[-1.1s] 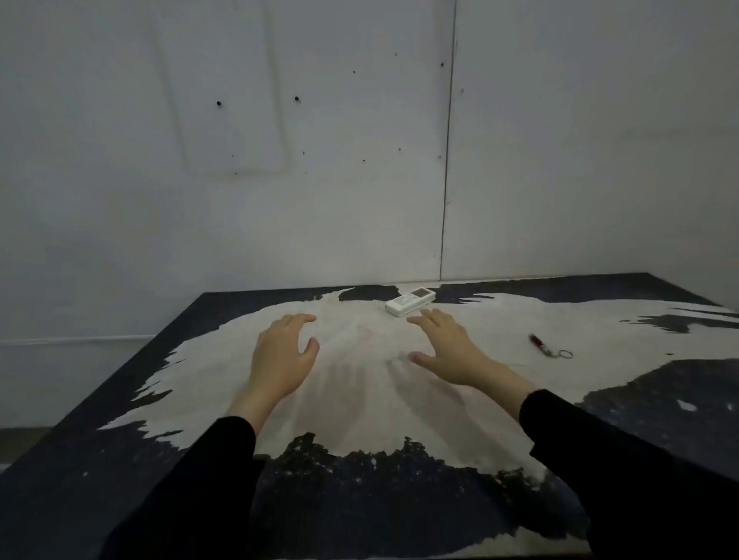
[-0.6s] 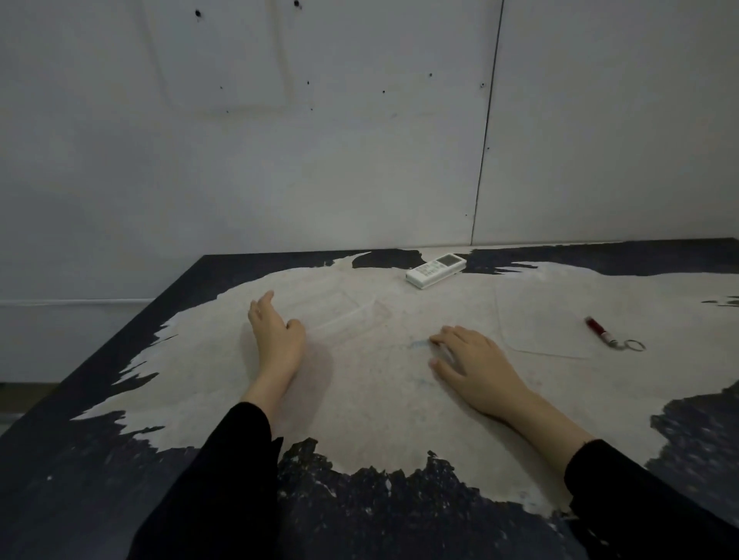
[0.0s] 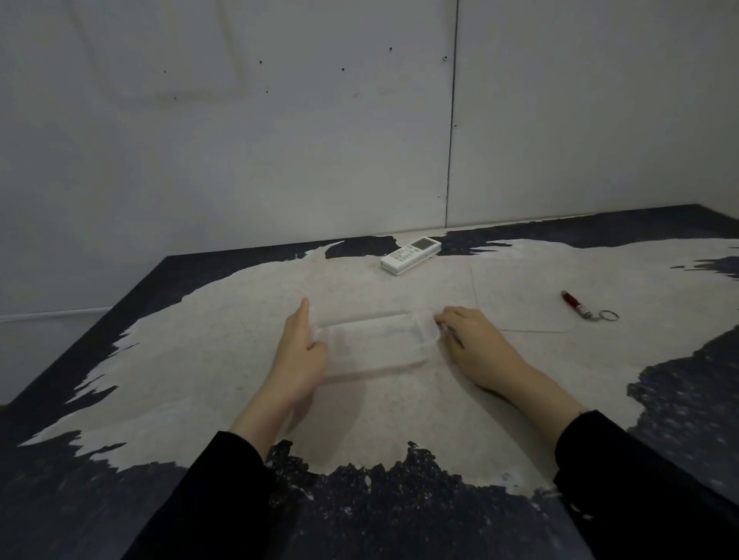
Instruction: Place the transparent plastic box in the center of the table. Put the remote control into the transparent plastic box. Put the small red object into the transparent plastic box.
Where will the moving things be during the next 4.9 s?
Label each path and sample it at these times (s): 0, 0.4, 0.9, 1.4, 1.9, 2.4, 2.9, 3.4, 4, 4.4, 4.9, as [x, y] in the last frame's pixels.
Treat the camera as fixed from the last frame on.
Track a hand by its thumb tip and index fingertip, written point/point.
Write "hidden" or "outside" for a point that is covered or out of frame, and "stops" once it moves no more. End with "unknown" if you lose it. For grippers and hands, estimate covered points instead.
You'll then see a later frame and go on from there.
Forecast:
transparent plastic box: [374, 341] [379, 345] [388, 340] [384, 344] [381, 353] [392, 351] stops
white remote control: [410, 255] [410, 255] [400, 260] [370, 274] [363, 330] [381, 335] stops
small red keychain flashlight: [582, 308] [582, 308] [582, 308] [582, 308] [582, 308] [571, 301] [475, 262] [387, 335] [382, 363] [380, 373] [380, 373]
transparent plastic lid: [520, 296] [520, 296] [520, 296] [520, 296] [520, 296] [520, 296] [520, 296] [520, 296] [520, 296] [520, 291] [481, 233]
left hand: [315, 339]/[305, 294] [321, 323]/[322, 300] [321, 316]/[325, 298] [323, 315]/[325, 299] [335, 323]/[324, 297] [342, 324]/[333, 300] [366, 312]/[355, 282] [374, 340]/[381, 332] [368, 358]/[376, 356] [352, 321]/[354, 310] [342, 319]/[342, 304]
right hand: [447, 328]/[435, 322] [461, 289]/[444, 288] [414, 261]/[392, 246] [377, 292]/[369, 257] [364, 331]/[354, 311] [572, 293]/[589, 297] [484, 257]/[474, 267] [415, 337]/[407, 324] [412, 349]/[405, 346] [466, 325]/[493, 293] [531, 243]/[507, 241]

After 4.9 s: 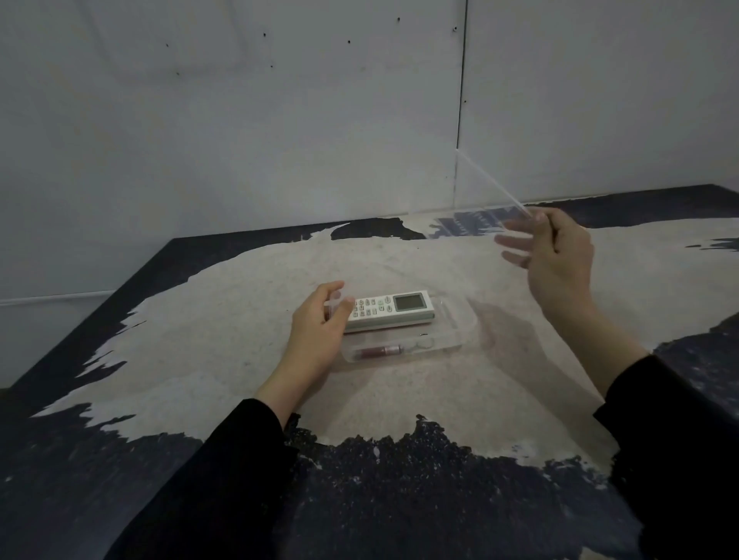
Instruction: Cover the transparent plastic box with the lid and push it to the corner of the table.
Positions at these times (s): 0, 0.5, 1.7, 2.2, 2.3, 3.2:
transparent plastic box: [404, 326] [407, 329] [393, 327] [392, 328] [393, 326] [543, 236]
white remote control: [389, 309] [389, 309] [389, 309] [389, 309] [389, 309] [533, 235]
transparent plastic lid: [491, 210] [413, 304] [394, 301] [392, 302] [393, 301] [533, 227]
left hand: [350, 295]/[349, 281] [339, 282]/[355, 286] [367, 289]/[348, 260] [386, 298]/[369, 276] [371, 295]/[376, 280] [519, 272]/[518, 254]
right hand: [544, 216]/[519, 214] [471, 264]/[457, 270] [412, 297]/[426, 269] [385, 295]/[398, 271] [387, 291]/[398, 271] [563, 253]/[564, 244]

